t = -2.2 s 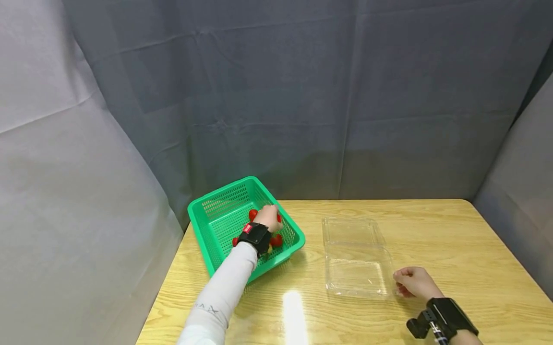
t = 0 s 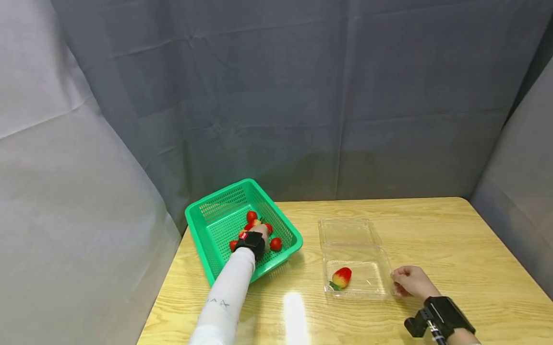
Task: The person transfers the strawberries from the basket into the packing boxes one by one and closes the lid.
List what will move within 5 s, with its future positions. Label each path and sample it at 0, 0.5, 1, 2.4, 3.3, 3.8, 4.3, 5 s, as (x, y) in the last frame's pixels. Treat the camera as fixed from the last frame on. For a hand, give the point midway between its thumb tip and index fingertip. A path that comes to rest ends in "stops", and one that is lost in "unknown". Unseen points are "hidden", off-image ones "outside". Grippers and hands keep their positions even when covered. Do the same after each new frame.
red and yellow strawberry: (319, 245) (353, 242) (361, 284) stops
red strawberry: (276, 244) (276, 244) (276, 244) (275, 248) (355, 274) (350, 276) stops
left hand: (276, 241) (363, 240) (369, 280) (282, 245) (362, 271) (360, 262) (290, 208) (269, 237)

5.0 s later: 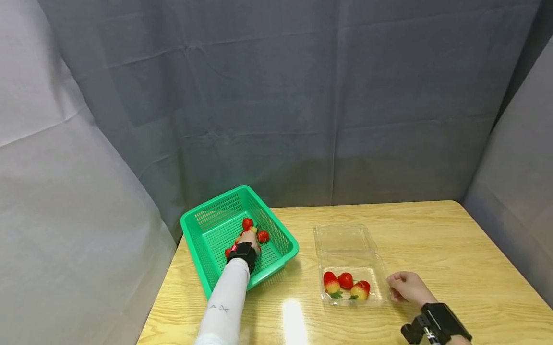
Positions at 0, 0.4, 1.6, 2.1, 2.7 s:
red strawberry: (257, 248) (317, 216) (338, 271) stops
left hand: (266, 243) (325, 217) (330, 228) unknown

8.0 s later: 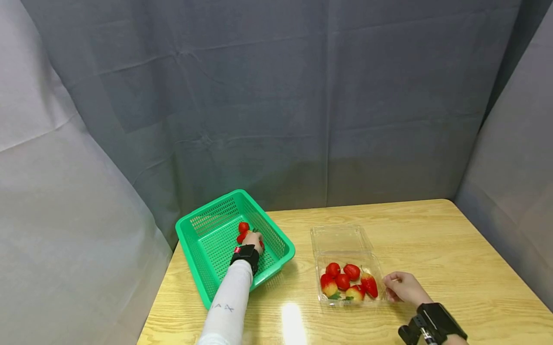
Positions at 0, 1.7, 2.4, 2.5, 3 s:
red strawberry: (261, 242) (326, 271) stops
red and yellow strawberry: (242, 239) (242, 239) (251, 241) (251, 241) (276, 201)
left hand: (270, 243) (335, 248) unknown

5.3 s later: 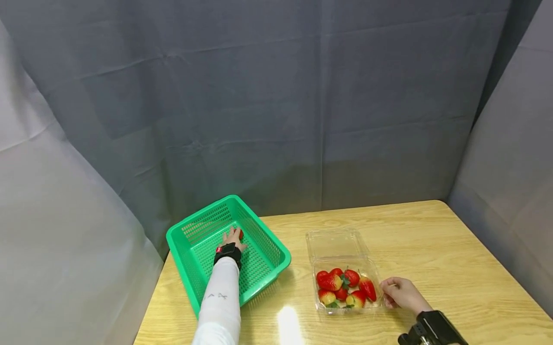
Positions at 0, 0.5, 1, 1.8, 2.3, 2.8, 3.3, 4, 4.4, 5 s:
clear plastic clamshell box: (342, 271) (342, 271) (342, 271) (342, 271) (342, 271) (342, 271) (343, 270) (344, 269) (346, 282) hidden
red strawberry: (240, 234) (244, 234) (345, 240) (358, 284) stops
left hand: (252, 234) (258, 230) (354, 237) (361, 273) (321, 281) stops
right hand: (387, 284) (388, 284) (387, 283) (387, 284) (387, 284) (382, 255) (363, 226) (371, 216) (380, 258) unknown

